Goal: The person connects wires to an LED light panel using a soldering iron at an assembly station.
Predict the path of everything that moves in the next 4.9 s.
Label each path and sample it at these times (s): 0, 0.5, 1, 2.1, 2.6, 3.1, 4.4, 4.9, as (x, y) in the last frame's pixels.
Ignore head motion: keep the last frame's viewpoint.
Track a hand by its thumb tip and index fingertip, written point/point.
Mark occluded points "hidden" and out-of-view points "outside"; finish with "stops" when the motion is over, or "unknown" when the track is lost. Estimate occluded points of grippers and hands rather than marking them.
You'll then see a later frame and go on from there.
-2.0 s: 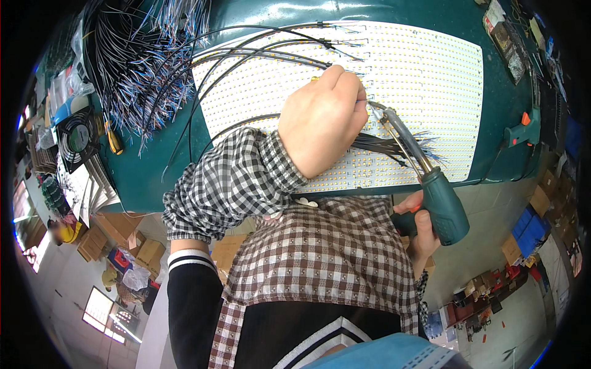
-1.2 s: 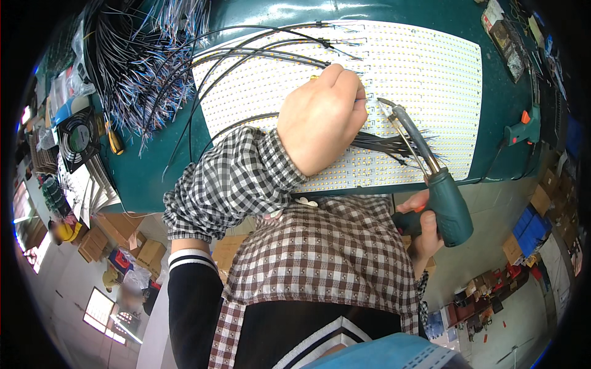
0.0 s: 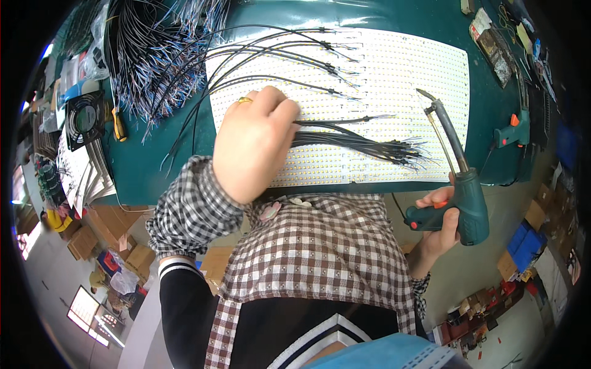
green soldering gun: (467, 187) (465, 187) (455, 185) (432, 196) (428, 194) (432, 195) (431, 197) (427, 196)
black two-wire cable: (305, 123) (277, 121) (258, 126) (261, 120) hidden hidden (267, 118) (268, 117)
left hand: (294, 126)/(298, 116) (369, 121)/(366, 113) (345, 117)/(340, 112) (346, 116)/(343, 111) unknown
right hand: (456, 211)/(454, 173) (454, 212)/(452, 173) (443, 212)/(441, 174) (416, 220)/(411, 204) (410, 217)/(407, 202) (417, 219)/(409, 202) (415, 221)/(408, 205) (411, 219)/(407, 203)

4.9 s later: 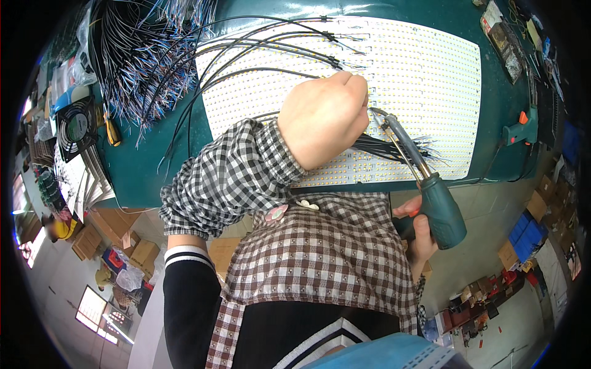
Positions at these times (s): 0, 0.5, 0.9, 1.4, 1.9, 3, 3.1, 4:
green soldering gun: (434, 193) (439, 194) (443, 191) (462, 193) (466, 192) (474, 195) (473, 197) (452, 198)
bundle of black cables: (371, 145) (371, 145) (371, 145) (364, 142) (359, 149) stops
black two-wire cable: (267, 113) (263, 113) (259, 113) (252, 90) stops
black two-wire cable: hidden hidden hidden hidden (321, 116) (280, 116) (278, 118) (254, 117)
right hand: (418, 217)/(413, 199) (420, 217)/(415, 200) (426, 216)/(419, 199) (450, 215)/(450, 178) (455, 217)/(454, 177) (459, 220)/(462, 175) (459, 220)/(461, 178) (437, 224)/(435, 188)

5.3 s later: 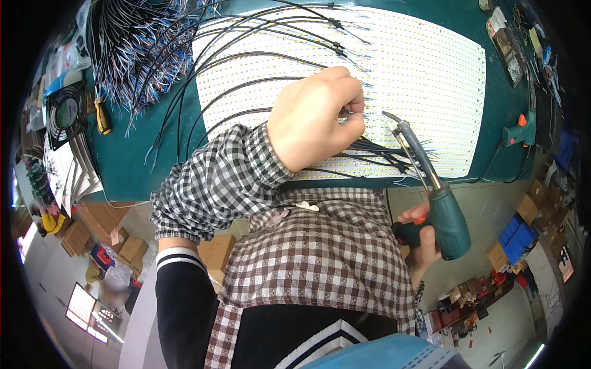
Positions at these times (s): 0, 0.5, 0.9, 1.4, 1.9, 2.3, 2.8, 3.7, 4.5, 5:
black two-wire cable: (259, 110) (260, 110) (260, 110) (260, 110) (259, 111) (259, 113) (261, 111) (262, 110) (271, 88) (277, 74)
right hand: (426, 230)/(428, 193) (420, 230)/(416, 209) (417, 230)/(412, 209) (417, 225)/(409, 212) (424, 228)/(425, 192) (431, 226)/(426, 196) (429, 228)/(421, 202) (420, 226)/(413, 206) (422, 227)/(419, 200) (437, 222)/(432, 187)

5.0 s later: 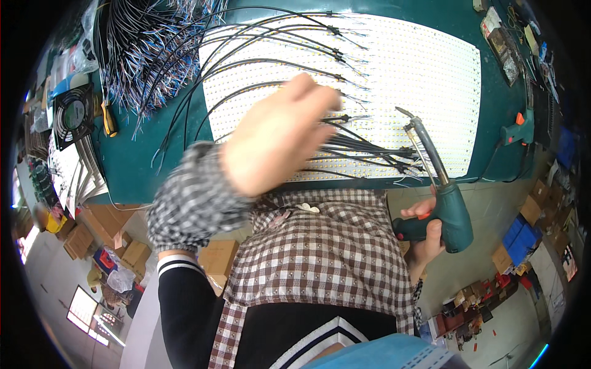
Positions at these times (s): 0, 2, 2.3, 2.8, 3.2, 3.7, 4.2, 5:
green soldering gun: (449, 199) (478, 208) (481, 208) (483, 209) (481, 212) (490, 212) (495, 221) (505, 205)
bundle of black cables: (346, 147) (337, 172) (336, 173) (340, 142) (322, 140) (258, 141) stops
small bunch of black cables: hidden hidden hidden (348, 164) (348, 164) (310, 147) (301, 150) (324, 100)
left hand: (320, 118)/(319, 113) (343, 186)/(366, 174) (346, 184)/(366, 172) (327, 143)/(344, 132) (369, 149)/(370, 134) (357, 185)/(378, 175) (358, 190)/(359, 182) (326, 129)/(336, 124)
right hand: (436, 221)/(431, 188) (465, 232)/(464, 186) (468, 233)/(466, 186) (470, 232)/(468, 185) (467, 235)/(467, 186) (479, 237)/(477, 185) (486, 246)/(484, 194) (500, 230)/(492, 180)

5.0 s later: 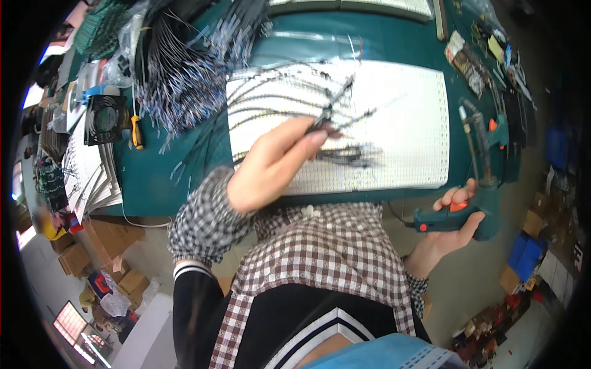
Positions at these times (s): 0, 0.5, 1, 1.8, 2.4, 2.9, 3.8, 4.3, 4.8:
green soldering gun: (485, 196) (480, 177) (485, 194) (476, 194) (470, 201) (452, 210) (422, 220) stops
small bunch of black cables: (319, 123) outside hidden hidden hidden hidden hidden hidden hidden
left hand: (320, 140)/(328, 140) (135, 42)/(165, 6) (363, 6)/outside (325, 167)/(327, 160) (347, 160)/(347, 154) (341, 152)/(338, 148) stops
right hand: (485, 218)/(469, 178) (480, 198)/(464, 166) (486, 213)/(471, 180) (480, 213)/(461, 177) (472, 223)/(453, 190) (448, 235)/(435, 202) (406, 245)/(403, 231) stops

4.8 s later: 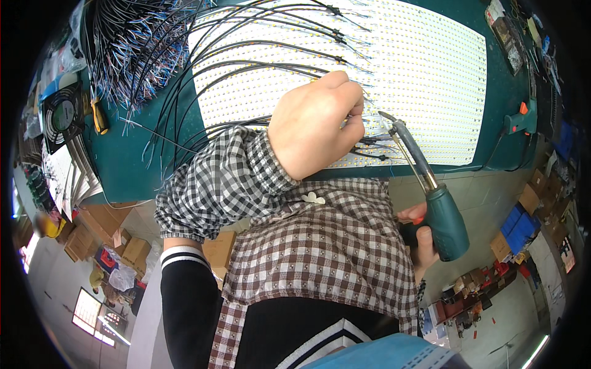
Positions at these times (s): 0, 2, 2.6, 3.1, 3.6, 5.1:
green soldering gun: (440, 203) (435, 201) (443, 202) (458, 203) (459, 209) (431, 210)
bundle of black cables: (251, 124) (251, 124) (251, 124) (272, 134) (251, 135) (251, 135)
black two-wire cable: hidden hidden hidden (281, 130) (264, 126) (263, 126)
left hand: (350, 115)/(350, 112) (356, 113)/(355, 108) (355, 115)/(354, 108) (354, 156)/(361, 149) (347, 129)/(349, 127) (351, 129)/(348, 125)
right hand: (417, 231)/(416, 209) (412, 226)/(413, 206) (427, 227)/(418, 209) (442, 228)/(435, 204) (442, 234)/(437, 205) (411, 235)/(411, 215)

